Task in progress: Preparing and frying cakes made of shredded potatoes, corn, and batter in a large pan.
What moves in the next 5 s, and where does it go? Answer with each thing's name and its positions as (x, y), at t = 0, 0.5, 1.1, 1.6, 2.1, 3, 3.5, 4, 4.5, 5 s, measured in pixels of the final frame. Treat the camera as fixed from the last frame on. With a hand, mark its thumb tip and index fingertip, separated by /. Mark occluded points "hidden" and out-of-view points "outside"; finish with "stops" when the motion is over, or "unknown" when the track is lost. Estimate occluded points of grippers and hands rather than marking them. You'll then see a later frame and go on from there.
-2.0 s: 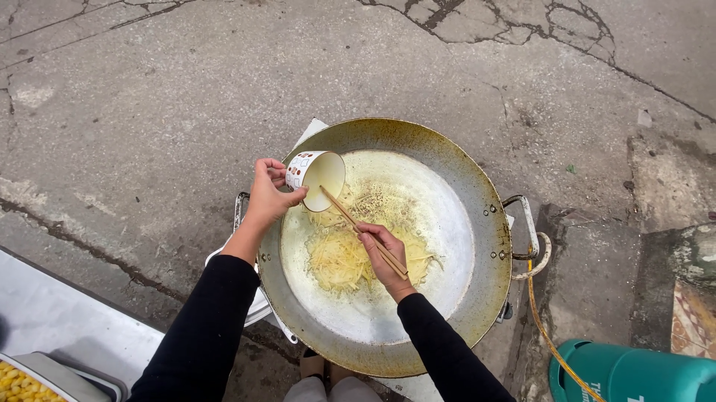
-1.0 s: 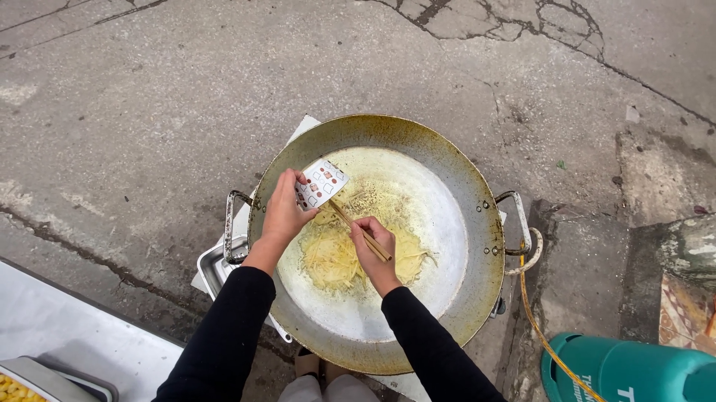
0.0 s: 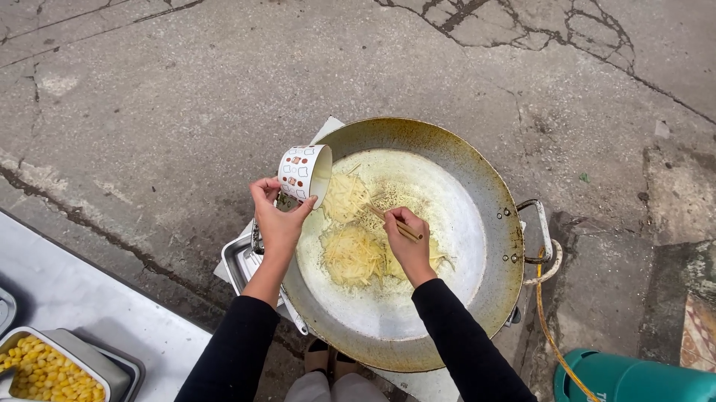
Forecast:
pair of wooden chopsticks: (395, 223) (380, 213) (381, 218) (368, 224) (375, 228) (384, 219) (382, 210) (387, 233) (386, 233) (381, 213)
left hand: (314, 199)/(274, 190) (322, 196)/(282, 187) (326, 194)/(286, 185) (318, 194)/(278, 185) (315, 193)/(274, 185) (317, 193)/(276, 187) (317, 198)/(277, 192) (314, 198)/(273, 194) (312, 198)/(271, 195) (299, 191)/(259, 192)
right hand: (384, 215)/(380, 220) (372, 207)/(368, 211) (373, 213)/(369, 216) (362, 217)/(358, 221) (369, 223)/(364, 228) (378, 212)/(372, 217) (374, 203)/(368, 207) (381, 220)/(375, 224) (378, 224)/(374, 229) (375, 208)/(371, 213)

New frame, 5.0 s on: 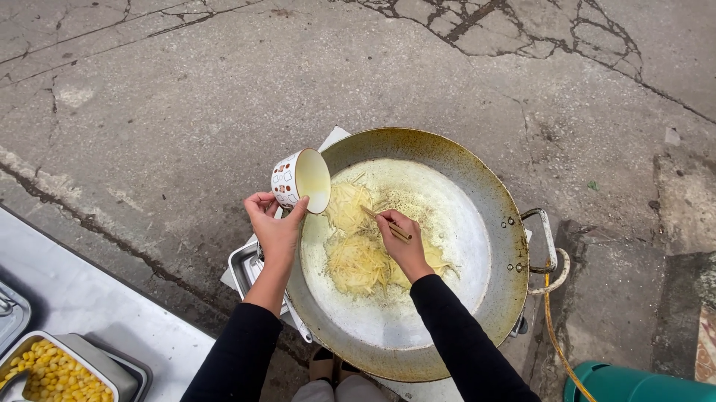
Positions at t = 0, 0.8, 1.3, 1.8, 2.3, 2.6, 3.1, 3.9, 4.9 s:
small patterned white bowl: (302, 181) (302, 188) (328, 187) (351, 181) (336, 203) (293, 267) outside outside outside
pair of wooden chopsticks: (386, 222) (377, 186) (376, 233) (392, 224) (422, 217) (407, 251) (81, 389) outside outside
steel ladle with dark red handle: (13, 389) (13, 389) (13, 389) (13, 389) (13, 389) (13, 389) (13, 389) outside outside
left hand: (305, 201)/(267, 201) (313, 205)/(275, 202) (315, 193)/(285, 186) (347, 210)/(328, 180) (342, 222)/(309, 208) (279, 297)/(253, 290) outside outside outside
right hand: (381, 217)/(377, 222) (368, 182)/(367, 186) (378, 228)/(371, 223) (385, 218)/(384, 217) (430, 206)/(419, 213) (429, 220)/(405, 246) outside outside outside

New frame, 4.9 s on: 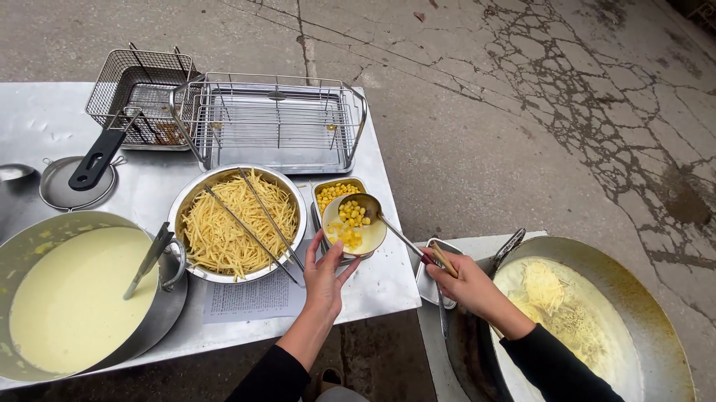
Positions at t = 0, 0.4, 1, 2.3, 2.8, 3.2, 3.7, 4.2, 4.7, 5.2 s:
small patterned white bowl: (354, 227) (342, 228) (336, 226) outside outside outside outside outside outside (358, 281)
pair of wooden chopsticks: (445, 265) (463, 280) (460, 280) (169, 218) (206, 249) (166, 256) (131, 270) (153, 261) (114, 225) (405, 331)
steel ladle with dark red handle: (397, 232) (393, 228) (390, 219) (363, 224) stops
batter ladle with dark handle: (148, 261) (148, 261) (148, 261) (117, 283) (112, 274) (113, 285) outside (12, 258) (142, 291) (142, 291)
left hand: (341, 240)/(320, 230) (330, 243)/(310, 231) (320, 239)/(300, 229) outside outside outside outside outside outside (321, 287)/(318, 253)
right hand: (428, 267)/(415, 254) (429, 261)/(416, 247) (427, 249)/(412, 236) (145, 268)/(142, 257) (154, 278)/(153, 274) (156, 284)/(163, 271) (60, 297)/(44, 277) (84, 271)/(89, 256) (75, 234)/(98, 224) (378, 308)/(381, 325)

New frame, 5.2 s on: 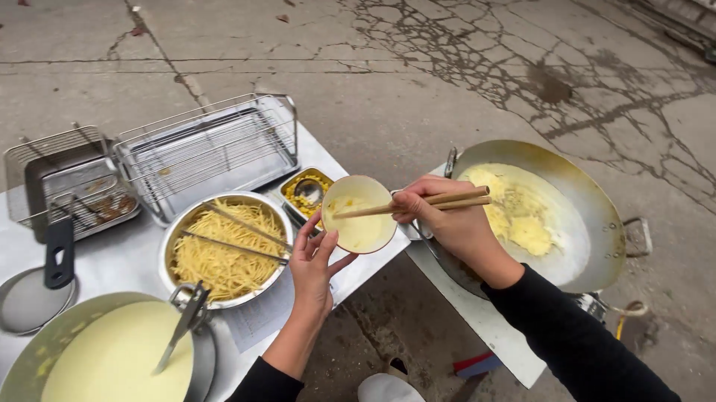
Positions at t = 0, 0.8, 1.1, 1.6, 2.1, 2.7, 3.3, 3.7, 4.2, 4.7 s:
small patterned white bowl: (359, 214) (547, 175) (562, 174) (555, 170) (551, 172) (554, 180) (554, 177) (551, 174) (553, 174) (554, 165)
pair of wooden chopsticks: (412, 204) (619, 158) (622, 165) (640, 151) (605, 172) (578, 206) (571, 204) (572, 200) (572, 202) (565, 199)
left hand: (335, 229)/(318, 213) (529, 173)/(516, 166) (546, 171)/(533, 164) (541, 163)/(517, 154) (545, 170)/(520, 151) (547, 195)/(553, 165) (545, 190)/(554, 162) (539, 185)/(550, 159) (540, 183)/(549, 158) (542, 179)/(550, 154)
right hand: (388, 199)/(394, 212) (602, 148)/(597, 160) (609, 152)/(604, 164) (621, 141)/(618, 152) (599, 160)/(593, 167) (578, 193)/(574, 196) (571, 196)/(568, 199) (569, 189)/(566, 192) (571, 194)/(569, 196) (566, 195)/(563, 196)

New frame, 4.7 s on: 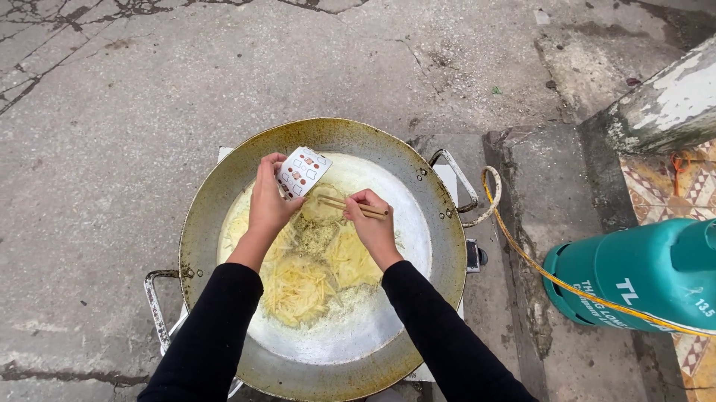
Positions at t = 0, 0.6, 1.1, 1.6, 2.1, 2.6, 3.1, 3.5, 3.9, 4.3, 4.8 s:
pair of wooden chopsticks: (352, 208) (344, 209) (339, 228) (342, 235) (352, 240) (364, 229) (371, 223) (360, 225) (324, 237) (345, 229) (348, 225)
left hand: (305, 203)/(284, 162) (302, 201)/(277, 161) (299, 203)/(271, 163) (300, 203)/(271, 164) (302, 204)/(272, 165) (305, 205)/(275, 167) (306, 207)/(274, 170) (292, 200)/(259, 168) (274, 190)/(246, 158) (302, 213)/(284, 170) (299, 215)/(285, 178)
right hand: (348, 201)/(347, 204) (333, 201)/(332, 206) (331, 222)/(333, 225) (329, 234)/(329, 236) (341, 237)/(342, 241) (355, 225)/(354, 229) (361, 215)/(361, 218) (360, 222)/(355, 221) (333, 242)/(326, 232) (341, 221)/(340, 221) (346, 219)/(344, 220)

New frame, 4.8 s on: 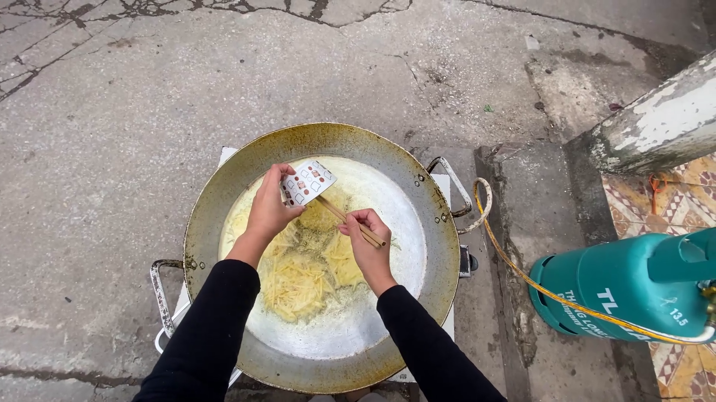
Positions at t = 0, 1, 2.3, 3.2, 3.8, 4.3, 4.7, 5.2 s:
small patterned white bowl: (308, 183) (301, 174) (300, 173) (317, 181) (303, 185) (239, 368) outside outside
pair of wooden chopsticks: (350, 222) (327, 227) (361, 224) (355, 223) (374, 208) (379, 314) outside outside
left hand: (304, 212)/(292, 176) (299, 202)/(282, 166) (298, 199)/(276, 166) (312, 210)/(299, 177) (296, 205)/(264, 195) outside outside outside
right hand: (349, 216)/(347, 218) (321, 230)/(318, 223) (362, 224)/(355, 219) (351, 216)/(347, 214) (383, 202)/(372, 208) (416, 272)/(392, 301) outside outside

